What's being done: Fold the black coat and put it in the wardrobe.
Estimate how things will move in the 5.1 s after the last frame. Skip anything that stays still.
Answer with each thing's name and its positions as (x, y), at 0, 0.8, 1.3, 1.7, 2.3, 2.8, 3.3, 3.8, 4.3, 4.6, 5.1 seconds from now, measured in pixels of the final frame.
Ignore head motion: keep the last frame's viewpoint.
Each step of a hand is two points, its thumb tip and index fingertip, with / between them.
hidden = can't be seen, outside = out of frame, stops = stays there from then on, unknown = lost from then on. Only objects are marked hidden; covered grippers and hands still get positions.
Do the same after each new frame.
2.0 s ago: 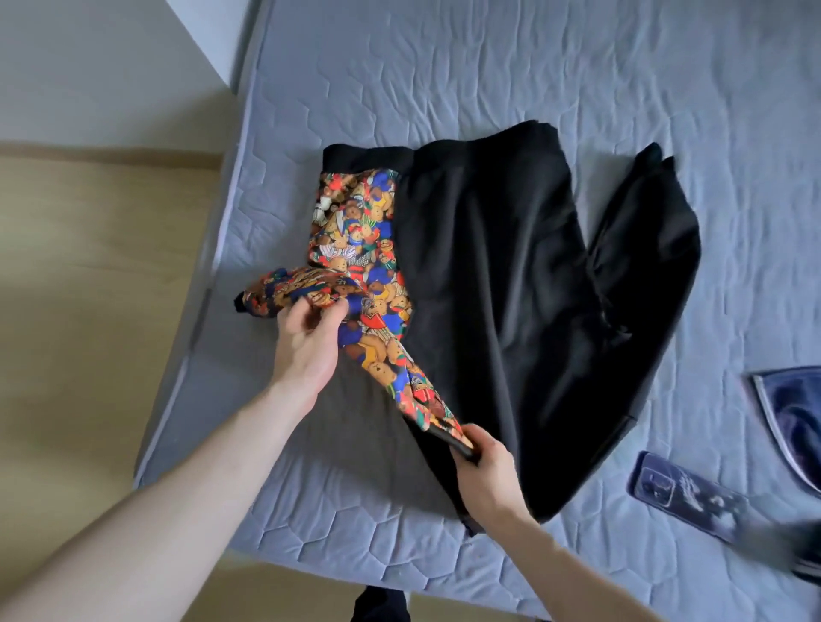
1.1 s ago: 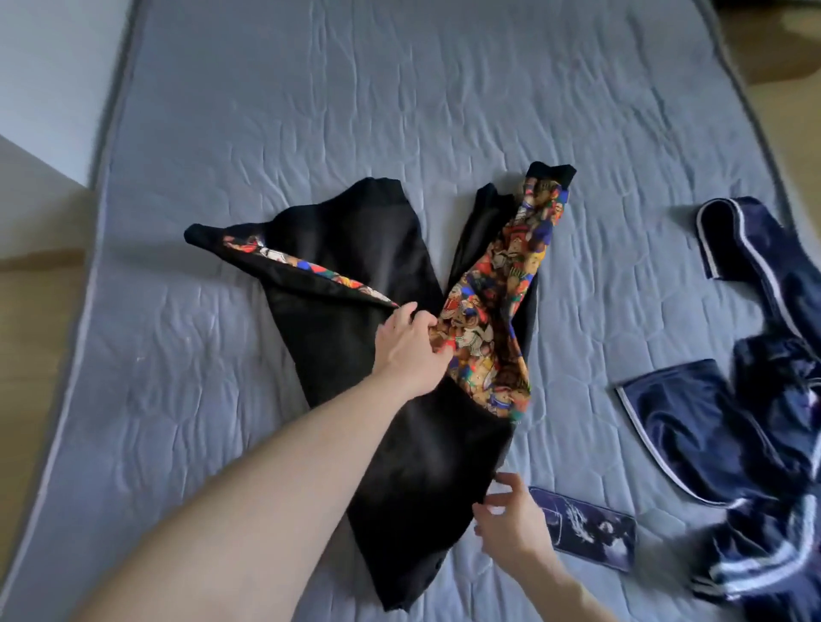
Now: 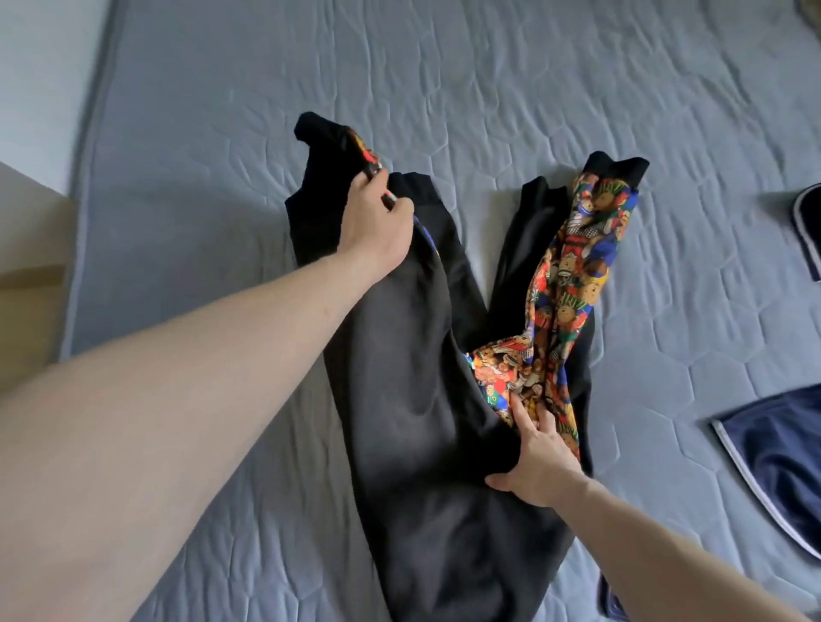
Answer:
black coat with colorful print: (443, 378) (452, 385) (455, 385) (443, 400) (412, 433) (423, 422) (414, 418) (416, 412) (419, 414) (416, 413) (413, 484)
left hand: (401, 203)/(388, 176) (450, 395)/(427, 332) (452, 397)/(430, 329) (385, 371)/(391, 340) (340, 405)/(318, 374) (368, 327)/(341, 333) (317, 358)/(293, 361) (341, 296)/(338, 294) (400, 536)/(390, 538) (409, 618)/(405, 592) outside
right hand: (484, 476)/(513, 385) (539, 340)/(578, 317) (561, 255)/(574, 242) (524, 255)/(543, 197) (439, 396)/(432, 351) (534, 474)/(519, 417) (450, 505)/(461, 429) (464, 483)/(499, 457) (480, 500)/(513, 486) (477, 534)/(503, 514) outside

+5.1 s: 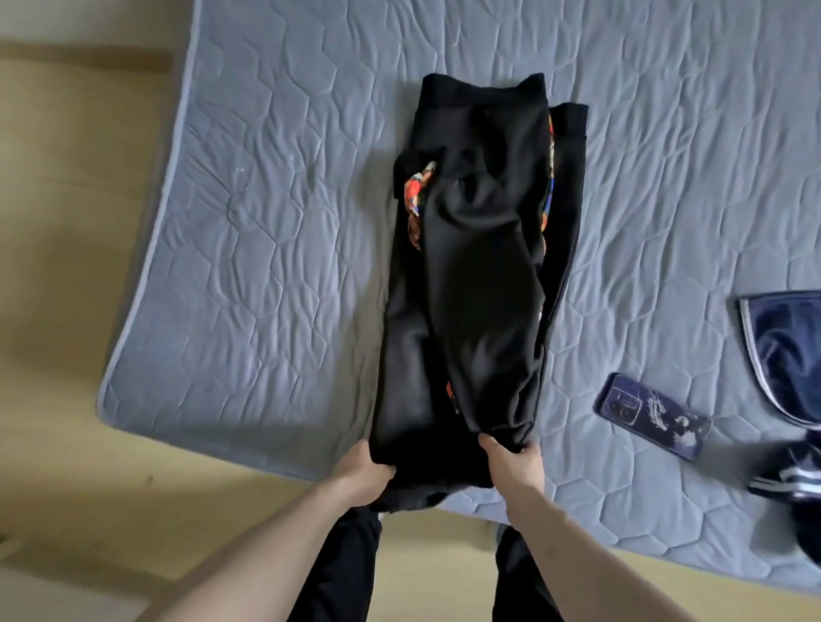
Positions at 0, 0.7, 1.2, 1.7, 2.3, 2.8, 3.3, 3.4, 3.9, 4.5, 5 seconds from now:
black coat with colorful print: (472, 295) (475, 293) (482, 180) (492, 159) (495, 168) (490, 176) (486, 178) (487, 178) (482, 201) (456, 237) (460, 257)
left hand: (394, 463)/(382, 448) (387, 405)/(410, 406) (368, 82)/(401, 87) (462, 106)/(446, 74) (485, 176)/(446, 133) (473, 179)/(432, 151) (459, 164)/(413, 128) (451, 151)/(401, 124) (445, 155)/(440, 159) (390, 206)/(372, 226) (426, 217)/(410, 227)
right hand: (482, 435)/(506, 439) (507, 409)/(514, 385) (620, 177)/(598, 203) (565, 140)/(605, 81) (521, 200)/(549, 166) (511, 196)/(538, 163) (547, 123)/(549, 126) (550, 128)/(550, 130) (546, 170)/(532, 174) (517, 210)/(568, 191) (511, 253)/(533, 248)

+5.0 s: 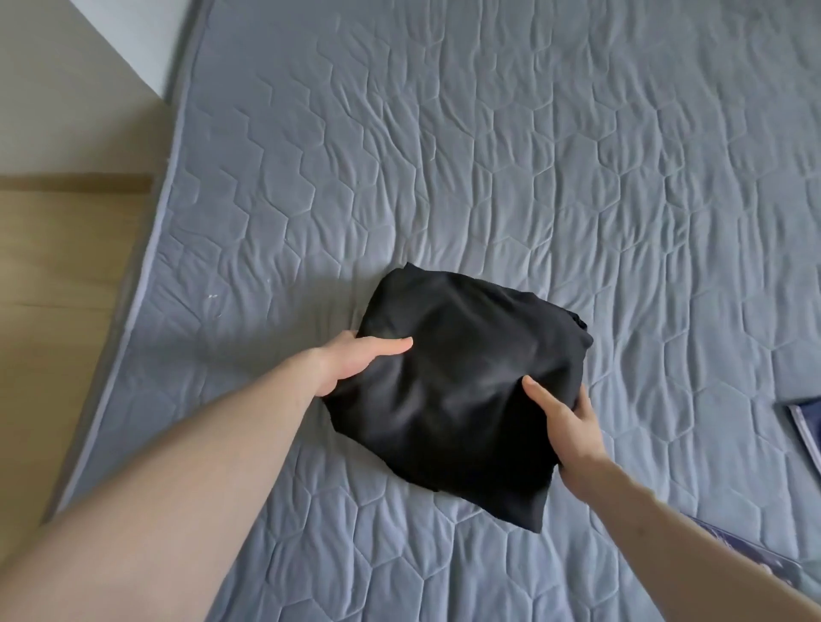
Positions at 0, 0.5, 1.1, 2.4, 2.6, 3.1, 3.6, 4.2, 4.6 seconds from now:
black coat with colorful print: (462, 385) (434, 470) hidden hidden hidden hidden hidden hidden hidden
left hand: (419, 346)/(401, 348) (328, 431)/(336, 422) unknown
right hand: (521, 381)/(544, 368) (547, 412)/(563, 380) unknown

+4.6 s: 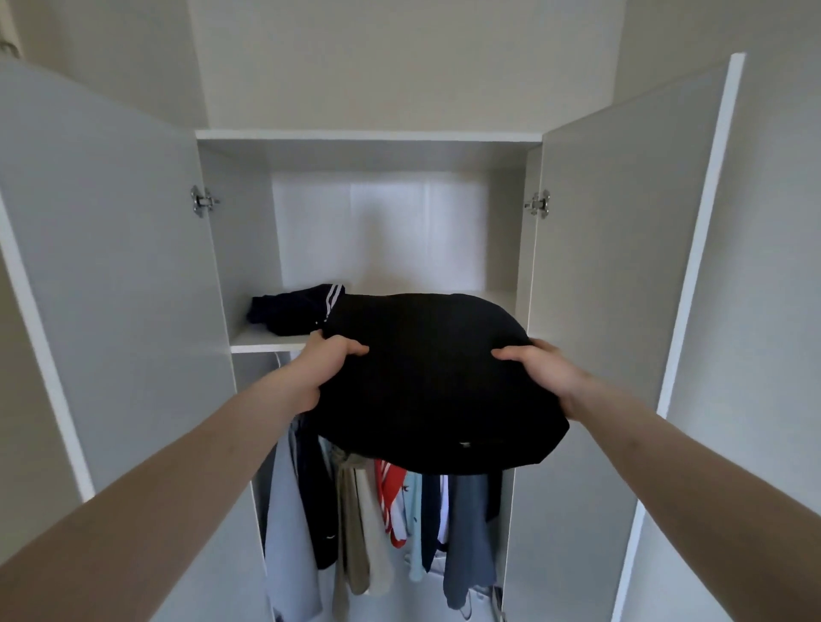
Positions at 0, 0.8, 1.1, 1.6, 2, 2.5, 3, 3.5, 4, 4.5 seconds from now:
black coat with colorful print: (432, 381) (439, 298) (445, 290) (455, 273) (459, 268) (462, 281) (446, 279) (433, 280) (415, 280) (434, 291)
left hand: (364, 348)/(336, 336) (406, 280)/(397, 275) (411, 273)/(404, 268) (424, 257)/(417, 253) (435, 252)/(426, 248) (435, 276)/(432, 276) (408, 302)/(401, 299) (396, 312)/(388, 307) (396, 312)/(388, 307) (395, 319)/(373, 305)
right hand: (492, 355)/(501, 346) (473, 284)/(487, 279) (475, 274)/(489, 270) (482, 257)/(499, 256) (477, 253)/(492, 253) (447, 299)/(460, 290) (434, 294)/(437, 297) (456, 300)/(457, 295) (452, 305)/(441, 299) (450, 318)/(458, 297)

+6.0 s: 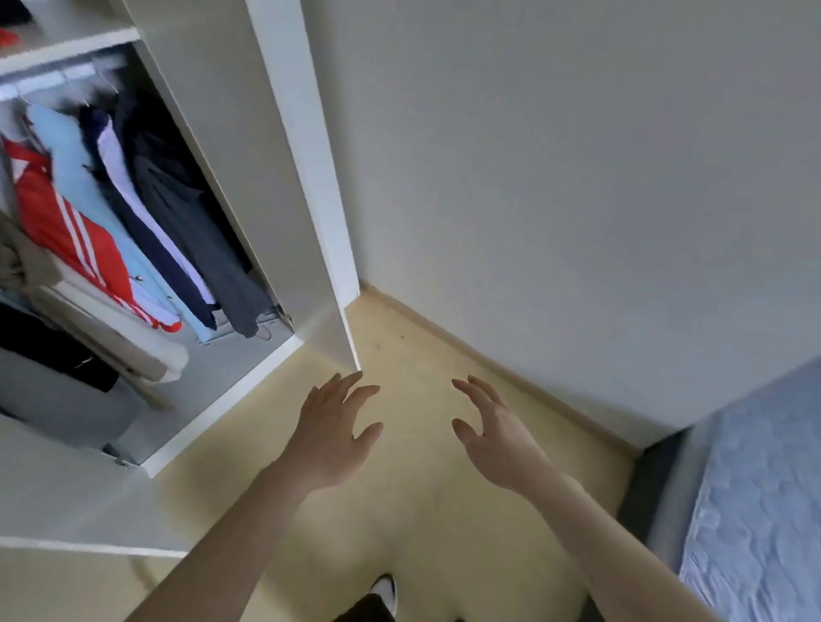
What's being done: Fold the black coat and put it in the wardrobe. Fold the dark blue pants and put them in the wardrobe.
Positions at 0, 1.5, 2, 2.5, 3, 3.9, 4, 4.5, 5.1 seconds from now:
left hand: (379, 415)/(378, 382) outside outside outside outside outside outside unknown
right hand: (457, 417)/(455, 377) outside outside unknown

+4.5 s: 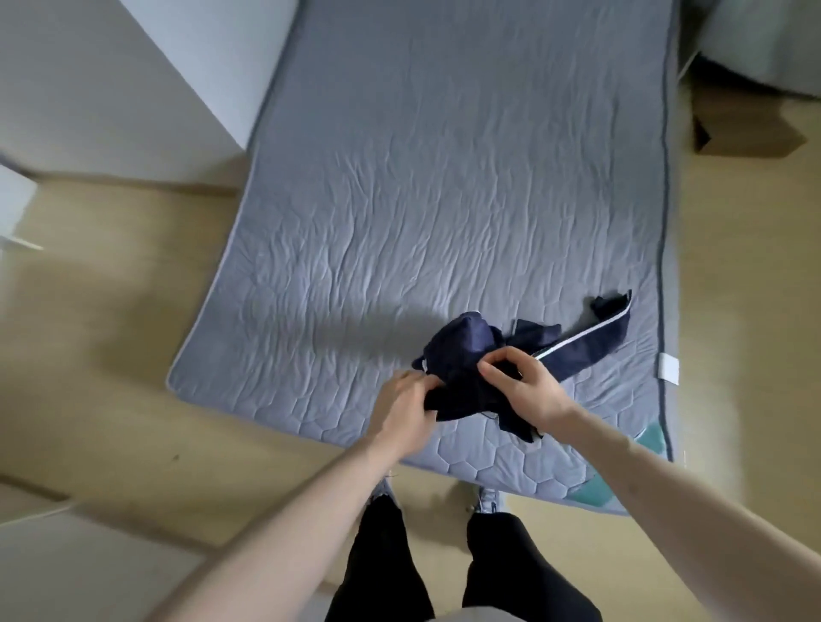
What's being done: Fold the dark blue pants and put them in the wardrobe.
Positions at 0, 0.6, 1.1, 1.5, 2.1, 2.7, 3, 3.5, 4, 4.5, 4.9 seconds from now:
dark blue pants with white stripes: (494, 365) (347, 384) (223, 150) outside (300, 291) (356, 352) (360, 353) (359, 352) (356, 354) (380, 321) (377, 319)
left hand: (430, 403)/(446, 387) (190, 403)/(205, 337) outside outside (226, 344)/(242, 336) (334, 444)/(338, 428) (351, 451)/(345, 446) (358, 438)/(348, 445) (358, 431)/(350, 429) (433, 406)/(437, 395) (342, 319)/(340, 312)
right hand: (474, 370)/(481, 369) (312, 338)/(348, 337) outside outside (354, 290)/(323, 289) (427, 415)/(408, 413) (430, 429)/(418, 430) (423, 412)/(412, 406) (445, 416)/(436, 409) (470, 395)/(463, 385) (408, 343)/(411, 332)

